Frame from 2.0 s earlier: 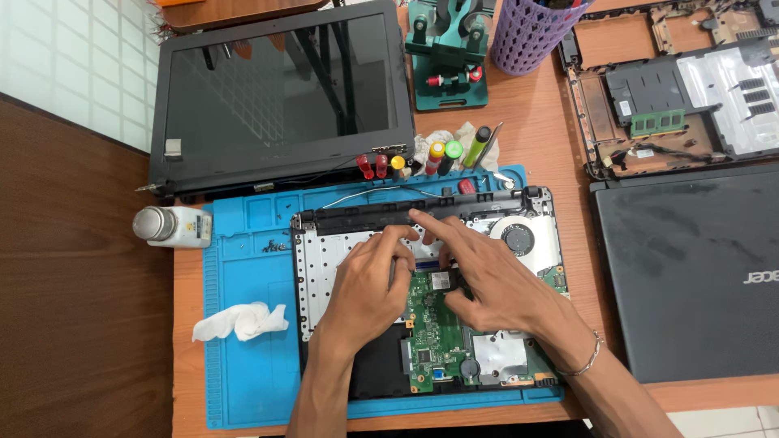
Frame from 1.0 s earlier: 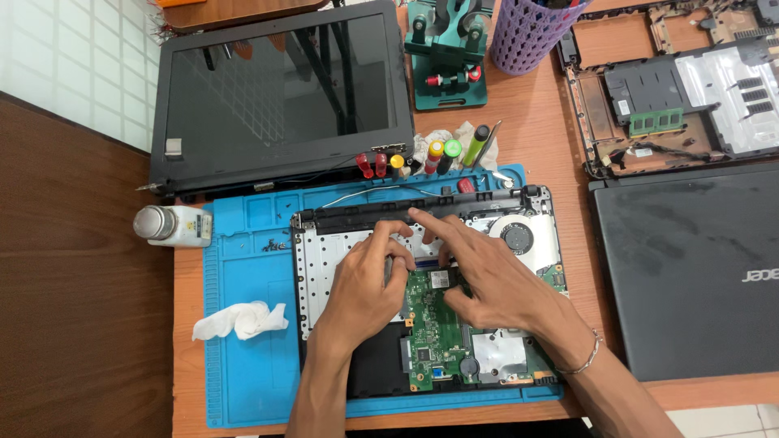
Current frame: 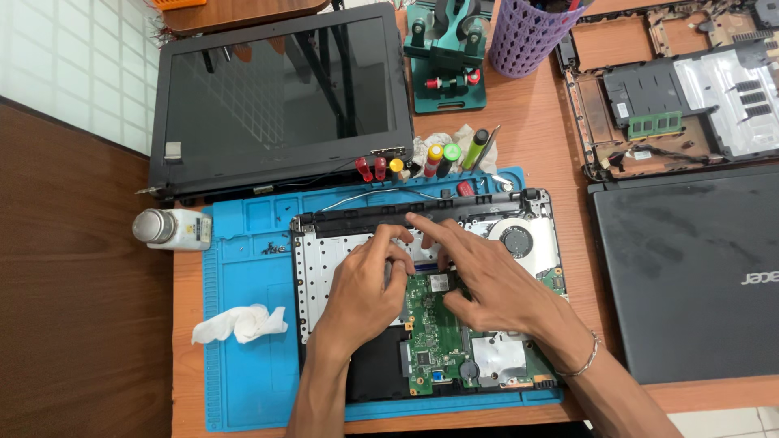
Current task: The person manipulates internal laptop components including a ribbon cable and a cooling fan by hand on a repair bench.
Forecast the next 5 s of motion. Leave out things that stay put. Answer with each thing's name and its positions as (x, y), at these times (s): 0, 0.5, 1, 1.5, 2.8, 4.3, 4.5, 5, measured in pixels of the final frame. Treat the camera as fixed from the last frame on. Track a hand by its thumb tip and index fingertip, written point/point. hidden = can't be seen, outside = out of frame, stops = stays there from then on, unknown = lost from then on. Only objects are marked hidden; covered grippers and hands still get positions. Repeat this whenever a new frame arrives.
left hand: (397, 262)/(405, 241) (397, 260)/(405, 237) (394, 252)/(400, 229) (397, 258)/(406, 233) (428, 262)/(415, 265) (446, 264)/(448, 256) (444, 264)/(446, 257) (451, 278)/(450, 264)
right hand: (456, 299)/(412, 213) (463, 295)/(416, 206) (463, 293)/(419, 202) (461, 296)/(416, 207) (484, 268)/(488, 249) (468, 270)/(468, 256) stops

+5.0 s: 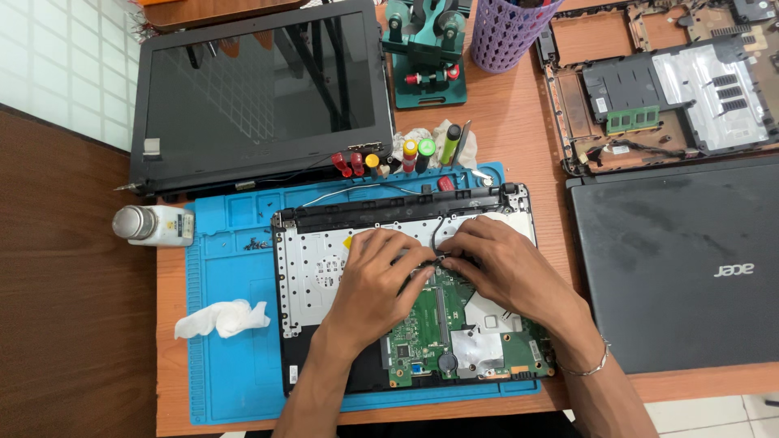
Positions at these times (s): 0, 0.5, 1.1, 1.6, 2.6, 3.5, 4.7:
left hand: (429, 273)/(428, 260) (412, 264)/(422, 259) (413, 268)/(422, 259) (409, 268)/(423, 259) (409, 270)/(424, 260) (407, 269)/(424, 260) (426, 267)/(426, 260)

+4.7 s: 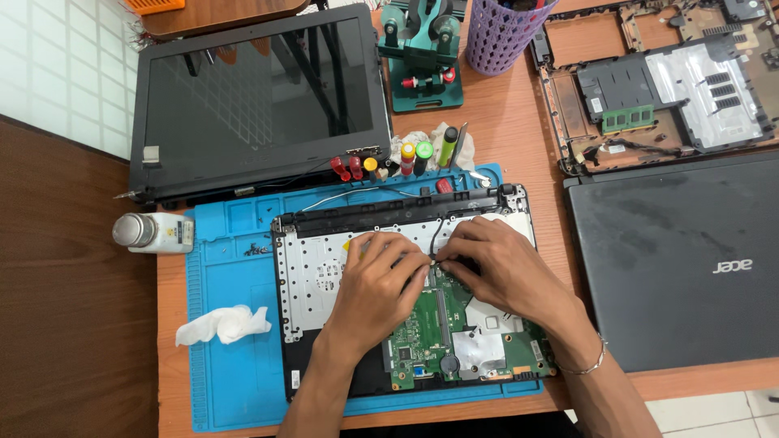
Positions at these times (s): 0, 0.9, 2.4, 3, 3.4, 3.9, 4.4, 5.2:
left hand: (425, 271)/(425, 263) (419, 264)/(419, 256) (427, 267)/(417, 263) (430, 267)/(417, 262) (428, 264)/(416, 259) (429, 266)/(415, 264) (425, 260)/(416, 261) (425, 254)/(419, 252)

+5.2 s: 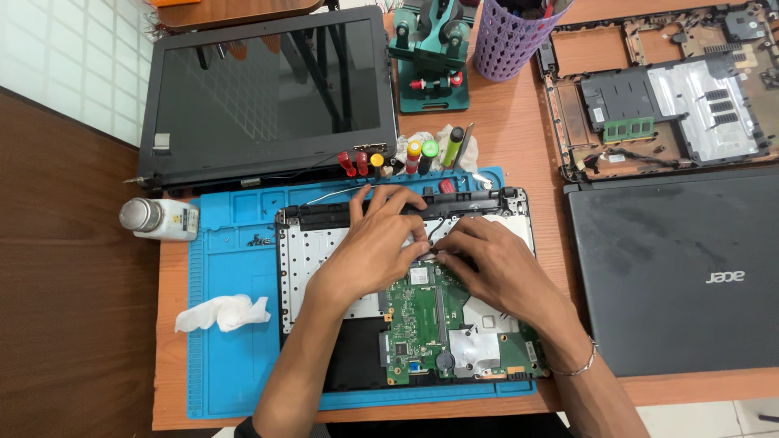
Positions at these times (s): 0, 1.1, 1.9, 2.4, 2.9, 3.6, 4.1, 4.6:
left hand: (424, 248)/(418, 247) (427, 263)/(419, 254) (438, 264)/(421, 250) (434, 266)/(422, 252) (439, 262)/(424, 243) (428, 258)/(416, 252) (431, 260)/(424, 243) (430, 253)/(423, 248)
right hand: (441, 262)/(444, 250) (445, 269)/(445, 258) (456, 267)/(447, 252) (463, 263)/(454, 245) (463, 262)/(455, 246) (456, 262)/(451, 246) (453, 268)/(448, 251) (445, 266)/(445, 253)

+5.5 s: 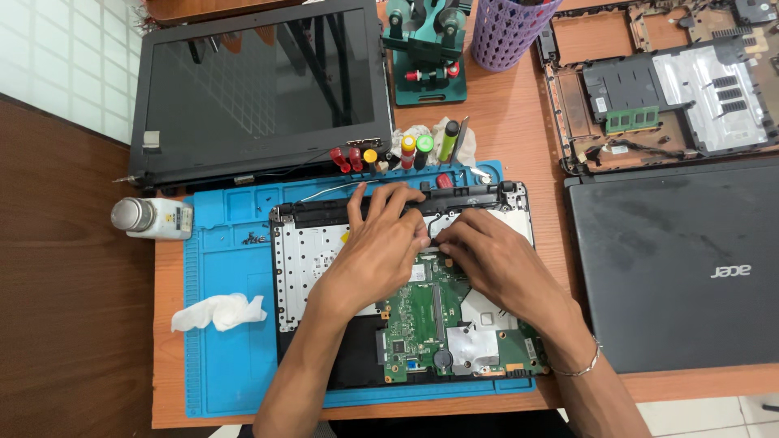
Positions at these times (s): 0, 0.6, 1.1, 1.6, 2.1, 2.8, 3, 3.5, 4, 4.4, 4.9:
left hand: (423, 240)/(417, 237) (423, 247)/(414, 246) (427, 261)/(415, 250) (423, 260)/(422, 251) (426, 259)/(425, 248) (425, 255)/(426, 231) (428, 255)/(426, 236) (421, 258)/(420, 242) (415, 249)/(417, 247) (426, 262)/(420, 246) (436, 262)/(423, 244)
right hand: (445, 254)/(445, 240) (443, 265)/(441, 251) (441, 263)/(443, 251) (441, 266)/(443, 254) (446, 265)/(442, 253) (441, 261)/(445, 249) (440, 261)/(446, 249) (442, 261)/(446, 251) (445, 261)/(447, 251) (452, 265)/(452, 246) (465, 261)/(463, 243)

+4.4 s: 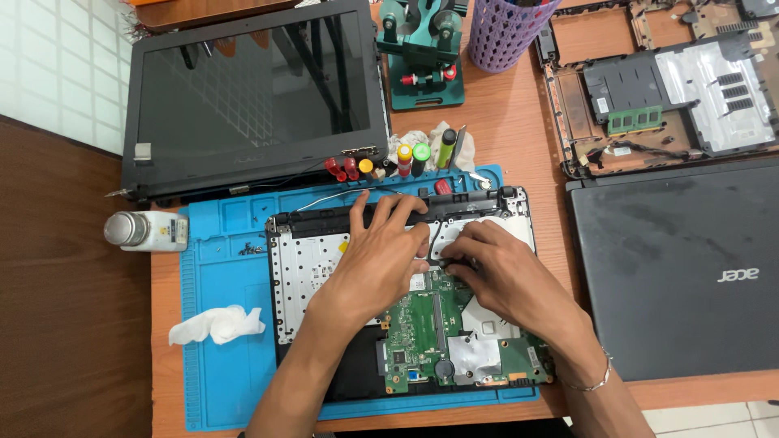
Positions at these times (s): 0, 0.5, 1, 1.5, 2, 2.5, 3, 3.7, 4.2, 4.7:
left hand: (424, 271)/(418, 255) (435, 271)/(421, 253) (428, 267)/(422, 233) (408, 288)/(419, 265) (435, 294)/(417, 274) (428, 281)/(420, 260) (423, 262)/(416, 252) (416, 251)/(417, 250) (424, 263)/(424, 256) (427, 266)/(423, 257)
right hand: (451, 275)/(450, 255) (464, 270)/(462, 252) (467, 266)/(465, 251) (464, 296)/(440, 276) (458, 295)/(440, 273) (448, 278)/(456, 267) (448, 274)/(449, 254) (443, 258)/(440, 241) (445, 264)/(436, 249) (443, 266)/(441, 256)

